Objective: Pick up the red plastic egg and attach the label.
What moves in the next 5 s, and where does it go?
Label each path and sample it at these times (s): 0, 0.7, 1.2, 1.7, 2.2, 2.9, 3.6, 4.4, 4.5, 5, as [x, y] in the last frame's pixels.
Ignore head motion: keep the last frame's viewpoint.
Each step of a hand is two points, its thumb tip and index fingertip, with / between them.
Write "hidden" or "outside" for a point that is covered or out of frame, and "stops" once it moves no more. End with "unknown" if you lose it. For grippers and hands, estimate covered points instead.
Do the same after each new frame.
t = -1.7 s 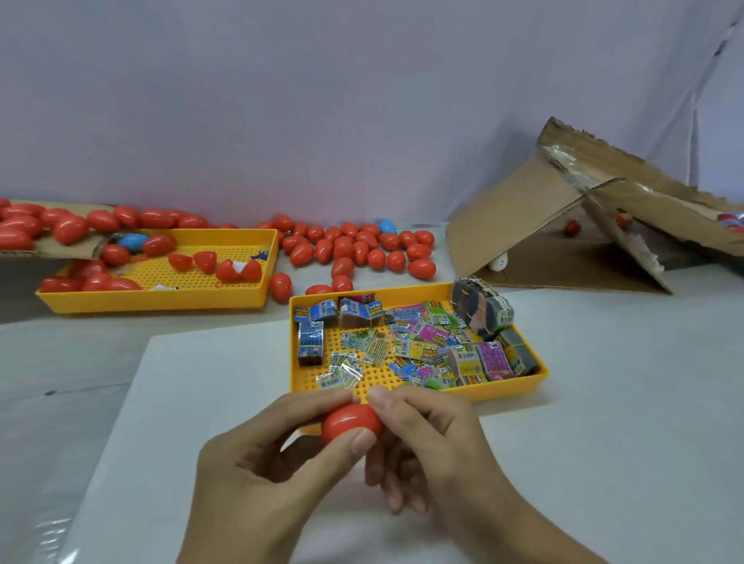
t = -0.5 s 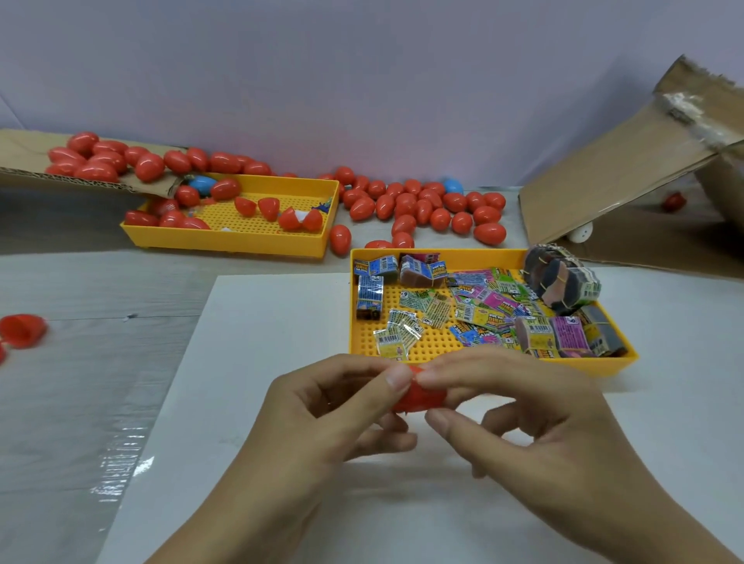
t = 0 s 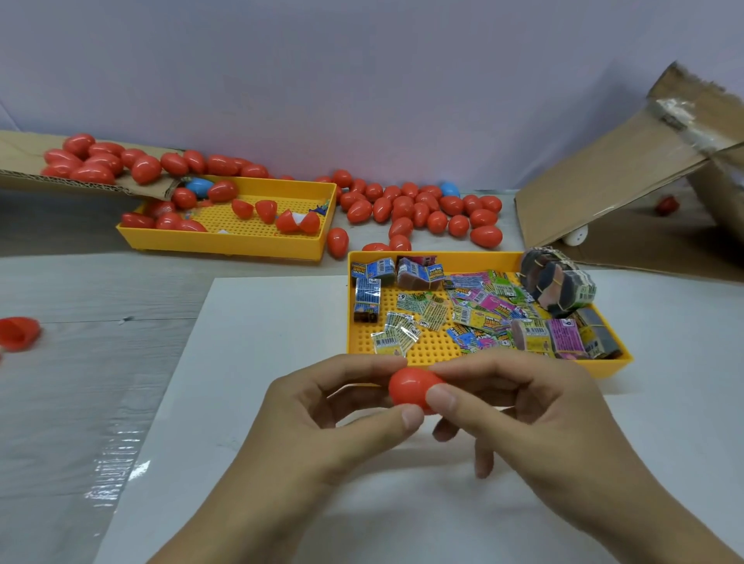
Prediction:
red plastic egg: [415, 388] [414, 385] [378, 354] [340, 341] [351, 370] [367, 392] [358, 379] [377, 385] [381, 384] [378, 376]
yellow label sleeve: [434, 314] [434, 314] [436, 312] [435, 293] [401, 362] [400, 376] [421, 385] [436, 408] [440, 408] [444, 395]
left hand: [425, 435]/[414, 363] [426, 426]/[414, 358] [399, 400]/[384, 327] [349, 347]/[374, 304] [393, 383]/[402, 389] [425, 403]/[417, 422] [421, 402]/[414, 398] [434, 418]/[429, 419] [434, 414]/[438, 413] [417, 414]/[430, 409]
right hand: [437, 404]/[425, 374] [425, 418]/[427, 361] [423, 313]/[428, 284] [446, 294]/[457, 322] [429, 361]/[424, 378] [417, 390]/[411, 350] [432, 389]/[416, 361] [427, 393]/[417, 376] [434, 391]/[419, 369] [445, 381]/[437, 367]

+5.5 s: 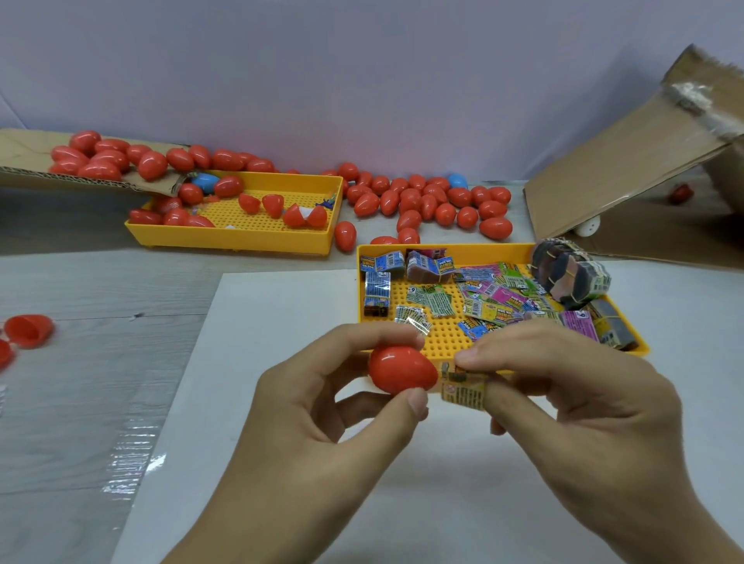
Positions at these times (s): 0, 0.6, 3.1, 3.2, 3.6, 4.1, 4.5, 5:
red plastic egg: [402, 369] [408, 384] hidden [437, 390] [446, 391] [454, 398] [450, 397] [437, 402]
yellow label sleeve: [464, 386] [455, 397] hidden [468, 412] [471, 409] [467, 408] [463, 405] [449, 407]
left hand: [433, 408]/[432, 338] [434, 404]/[443, 326] unknown
right hand: [476, 369]/[459, 348] [456, 370]/[451, 359] unknown

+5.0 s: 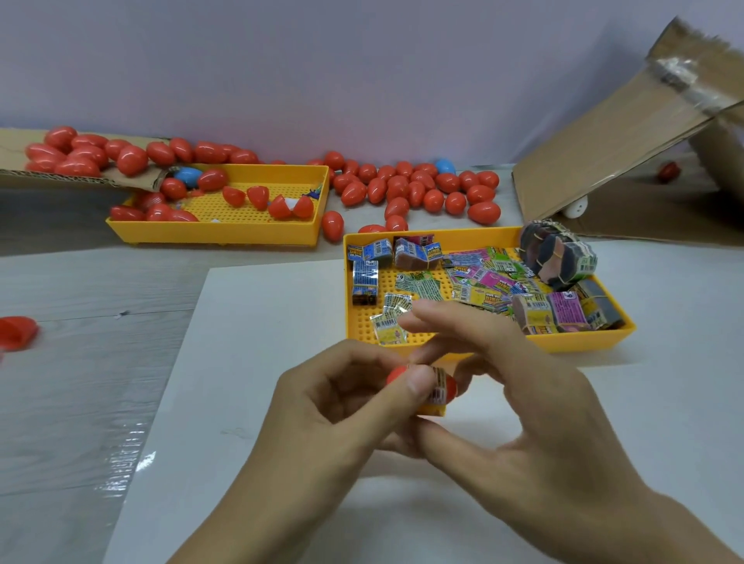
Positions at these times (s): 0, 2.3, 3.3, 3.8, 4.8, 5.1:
red plastic egg: [332, 226] [332, 226] [358, 197] [367, 373] [397, 366] [403, 357]
left hand: [427, 389]/[429, 375] [387, 369]/[372, 348] [394, 221]/[379, 175] [420, 402]/[385, 357] [386, 331]/[390, 360] [377, 347]/[386, 339]
right hand: [433, 349]/[406, 339] [413, 320]/[380, 347] [419, 316]/[387, 332] [406, 330]/[386, 377] [406, 390]/[394, 347] [412, 379]/[403, 334]

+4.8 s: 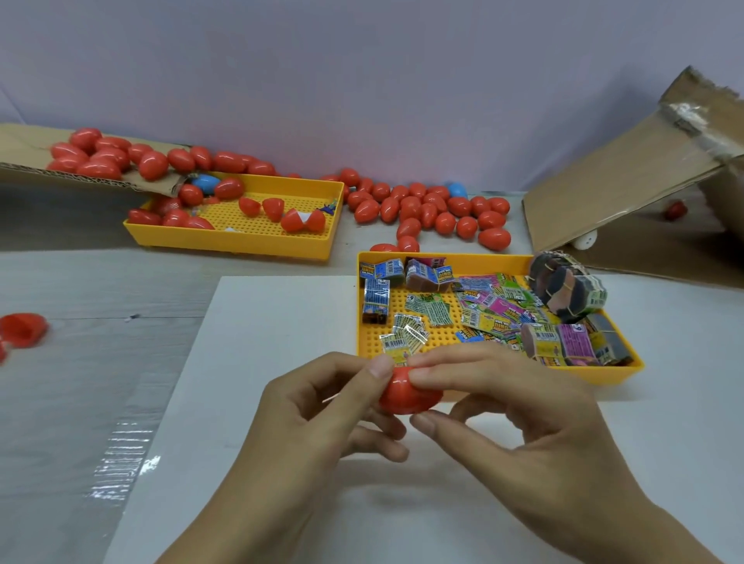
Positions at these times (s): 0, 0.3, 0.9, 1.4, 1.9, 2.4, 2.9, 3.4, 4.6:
red plastic egg: [409, 391] [419, 383] [423, 379] [406, 395] [416, 386] [421, 392] [392, 369] [393, 377] [375, 399]
blue label sleeve: [470, 336] [470, 336] [470, 336] [470, 336] [470, 336] [470, 336] [470, 336] [467, 347] [427, 386]
left hand: [405, 357]/[403, 385] [396, 374]/[401, 364] [410, 419]/[400, 356] [388, 375]/[396, 374] [413, 428]/[399, 360] [423, 409]/[402, 360] [377, 384]/[378, 354] [391, 402]/[387, 362] [416, 403]/[417, 393]
right hand: [418, 416]/[409, 373] [426, 407]/[419, 361] [453, 385]/[425, 358] [422, 414]/[407, 363] [443, 395]/[423, 364] [430, 415]/[425, 371] [469, 386]/[462, 345] [448, 397]/[449, 347] [442, 391]/[431, 376]

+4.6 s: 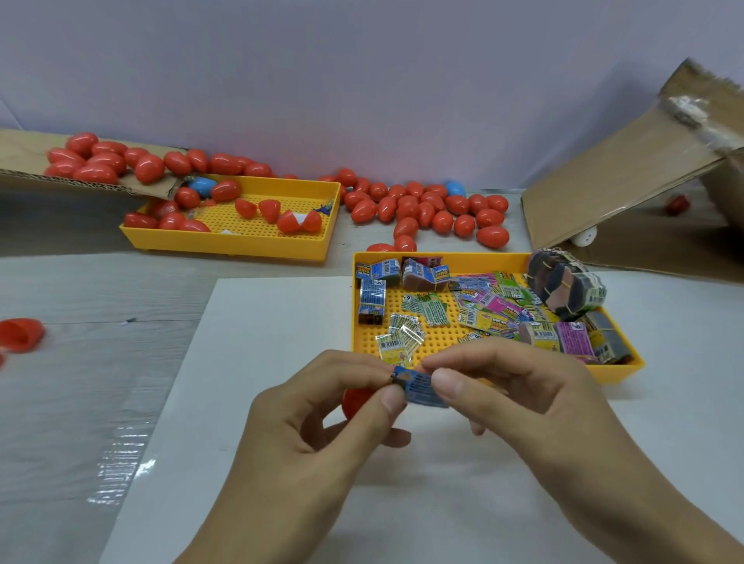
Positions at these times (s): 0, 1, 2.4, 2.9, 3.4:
red plastic egg: [359, 404] [365, 412] [390, 409] stops
blue label sleeve: [421, 387] [427, 402] [431, 399] [431, 404] [426, 402]
left hand: [408, 405]/[409, 395] [413, 423]/[423, 411] [420, 423]/[419, 371] [423, 427]/[422, 371] [422, 423]/[424, 357]
right hand: [432, 393]/[422, 378] [454, 413]/[424, 427] [455, 419]/[429, 431] [441, 414]/[423, 406] [445, 416]/[422, 413]

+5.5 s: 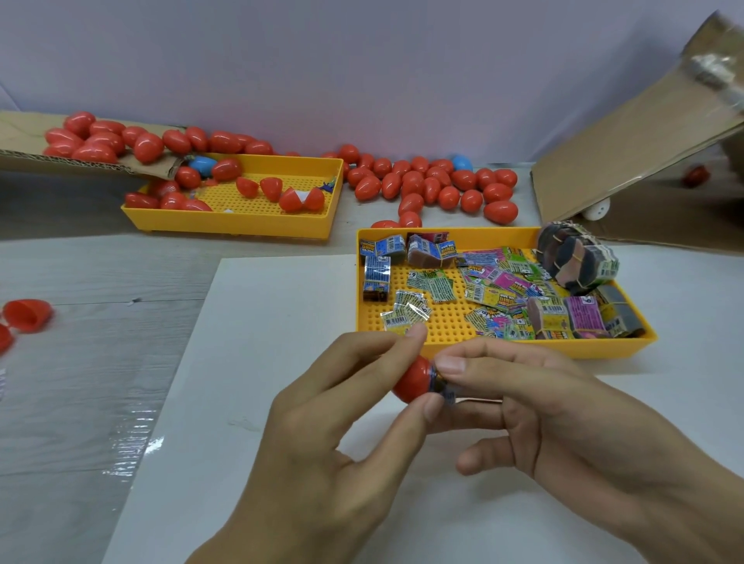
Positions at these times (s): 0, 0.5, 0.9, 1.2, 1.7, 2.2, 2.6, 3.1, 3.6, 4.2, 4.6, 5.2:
red plastic egg: [416, 380] [428, 382] [430, 382] [424, 372] [437, 378] [436, 382] [435, 352] [433, 369] [421, 350] [431, 327] hidden hidden
blue label sleeve: [442, 384] [456, 396] [458, 396] [448, 384] [450, 381] [447, 387] [444, 369] [434, 369] [427, 350] [444, 329] hidden hidden
left hand: [433, 394]/[427, 318] [446, 403]/[441, 320] unknown
right hand: [438, 377]/[424, 373] [446, 377]/[414, 365] [431, 389]/[408, 363] [436, 369]/[406, 361] [437, 358]/[407, 365] [446, 362]/[411, 364] [434, 376]/[428, 332] [418, 412]/[436, 285] [448, 380]/[429, 338] [471, 337]/[456, 320] unknown

